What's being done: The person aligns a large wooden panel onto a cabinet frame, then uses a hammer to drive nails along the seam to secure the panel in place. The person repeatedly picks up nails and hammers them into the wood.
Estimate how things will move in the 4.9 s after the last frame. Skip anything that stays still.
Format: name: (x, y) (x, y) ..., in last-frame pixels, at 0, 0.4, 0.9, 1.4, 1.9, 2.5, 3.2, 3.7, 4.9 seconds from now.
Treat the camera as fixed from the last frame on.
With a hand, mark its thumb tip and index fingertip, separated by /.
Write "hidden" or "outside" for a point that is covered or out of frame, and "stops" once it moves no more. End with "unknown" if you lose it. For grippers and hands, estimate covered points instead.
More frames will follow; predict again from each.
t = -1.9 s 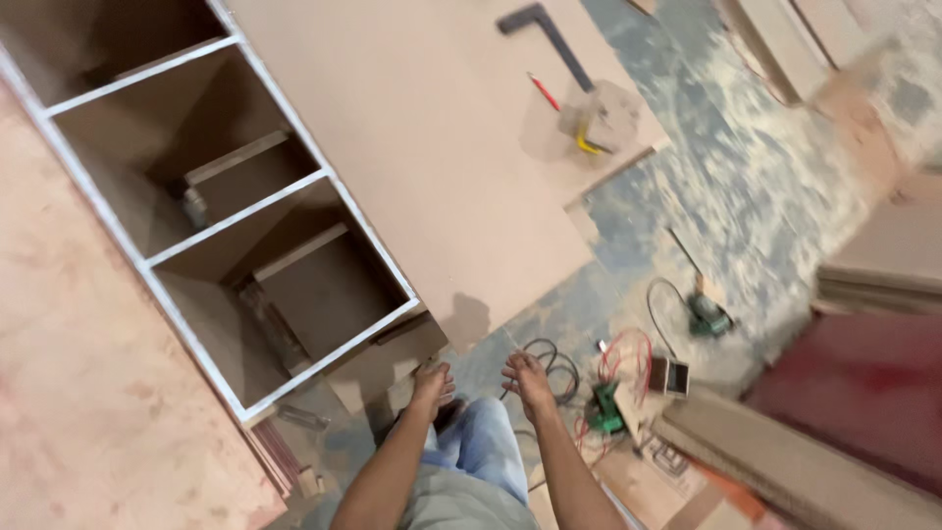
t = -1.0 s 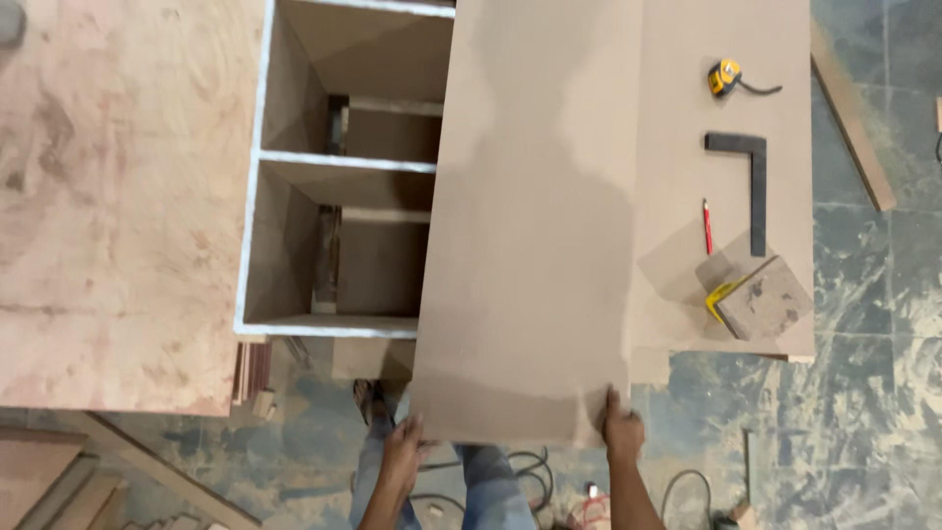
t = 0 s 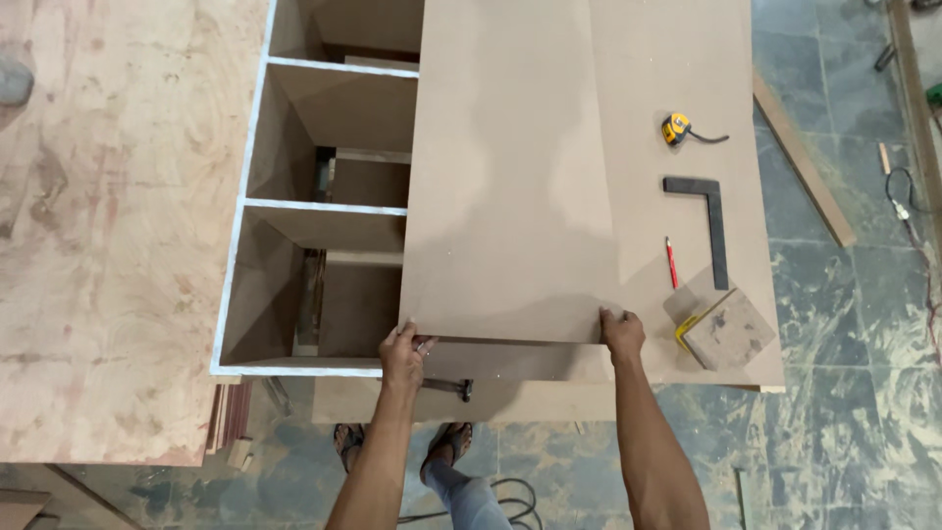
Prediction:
large MDF panel: (509, 169) (508, 218) (508, 234) (510, 231) (512, 196) (520, 183) (512, 171) (471, 166) (303, 235)
left hand: (415, 321)/(418, 313) (416, 329)/(411, 318) (414, 325)/(413, 320) (414, 327)/(403, 316) (413, 319)/(409, 311) (426, 324)/(426, 329) (413, 310)/(415, 314) (377, 309)/(388, 317) (189, 347)/(192, 341)
right hand: (602, 304)/(624, 310) (568, 346)/(600, 351) (533, 347)/(526, 340) (568, 343)/(589, 343) (581, 341)/(625, 340) (583, 341)/(623, 326) (595, 327)/(626, 315) (571, 313)/(587, 317) (400, 344)/(406, 357)

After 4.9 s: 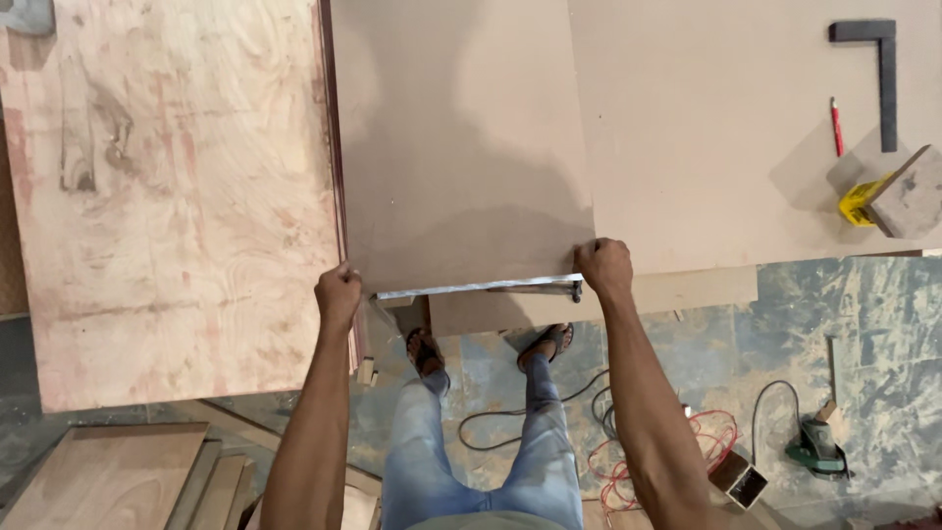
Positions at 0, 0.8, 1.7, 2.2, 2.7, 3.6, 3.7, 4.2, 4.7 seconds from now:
large MDF panel: (461, 141) (475, 195) (472, 205) (465, 236) (472, 235) (487, 211) (484, 211) (460, 221) (427, 230)
left hand: (355, 276)/(353, 270) (368, 279)/(366, 269) (361, 290)/(361, 286) (372, 289)/(368, 278) (375, 286)/(373, 276) (395, 247)/(383, 260) (388, 252)/(379, 267) (355, 309)/(363, 314) (348, 362)/(352, 353)
right hand: (582, 249)/(586, 261) (583, 254)/(588, 258) (577, 261)/(579, 242) (505, 219)/(520, 190) (505, 222)/(523, 193) (510, 228)/(525, 194) (510, 230)/(525, 196) (504, 231)/(518, 201) (427, 318)/(420, 277)

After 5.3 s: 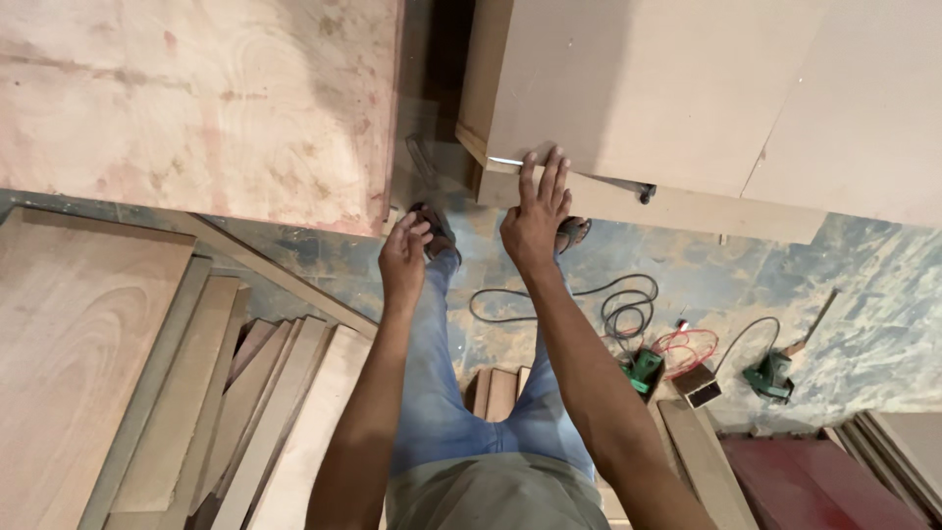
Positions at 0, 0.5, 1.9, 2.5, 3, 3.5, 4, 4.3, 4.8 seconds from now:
left hand: (414, 231)/(414, 215) (402, 243)/(397, 224) (463, 276)/(457, 287) (705, 407)/(690, 393) (592, 354)/(553, 340) (709, 334)/(686, 354) outside outside outside
right hand: (526, 211)/(531, 153) (487, 208)/(493, 157) (677, 261)/(734, 179) (849, 331)/(877, 282) (897, 356)/(932, 311) outside outside outside outside

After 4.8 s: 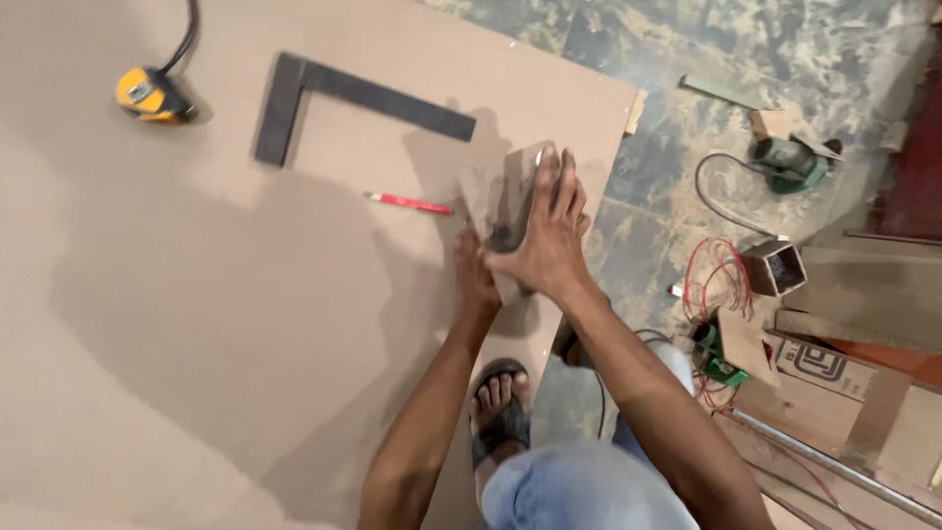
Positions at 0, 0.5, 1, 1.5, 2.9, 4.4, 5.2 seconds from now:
square stained wood block: (511, 218) (581, 145) (571, 150) (571, 150) (571, 150) (574, 135) (563, 180)
left hand: (484, 248)/(472, 216) (511, 247)/(477, 212) (514, 253)/(472, 210) (508, 251)/(473, 209) (504, 243)/(476, 212) (511, 247)/(476, 211) (503, 256)/(468, 217)
right hand: (487, 254)/(551, 152) (553, 170)/(625, 72) (549, 292)/(543, 232) (539, 292)/(533, 225) (514, 311)/(512, 260) (566, 181)/(608, 127) (543, 230)/(616, 157)

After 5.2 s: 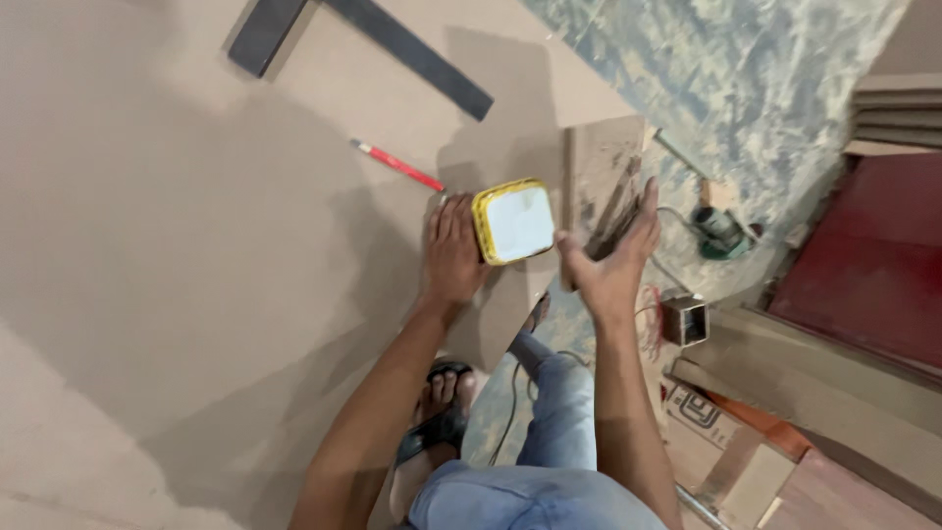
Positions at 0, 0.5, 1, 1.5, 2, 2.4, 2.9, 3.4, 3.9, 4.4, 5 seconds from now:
square stained wood block: (603, 191) (526, 161) (545, 169) stops
left hand: (493, 254)/(470, 200) (462, 242)/(448, 207) (396, 413)/(369, 413) outside/(340, 528) outside outside unknown
right hand: (558, 239)/(658, 185) (472, 207)/(570, 141) (403, 339)/(364, 301) (471, 283)/(457, 227) (647, 394)/(590, 324) outside outside (852, 448)/(712, 436) (810, 418)/(712, 396) (843, 471)/(747, 398) outside

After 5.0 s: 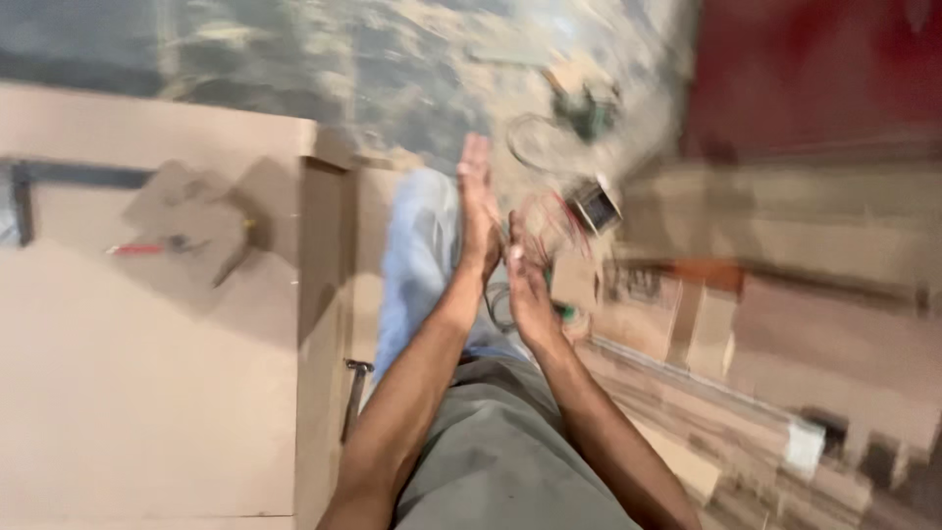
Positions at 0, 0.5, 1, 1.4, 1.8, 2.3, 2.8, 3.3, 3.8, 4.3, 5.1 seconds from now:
left hand: (468, 173)/(479, 141) outside outside outside outside outside outside outside outside outside outside
right hand: (519, 253)/(510, 230) outside outside outside outside outside outside outside outside outside outside

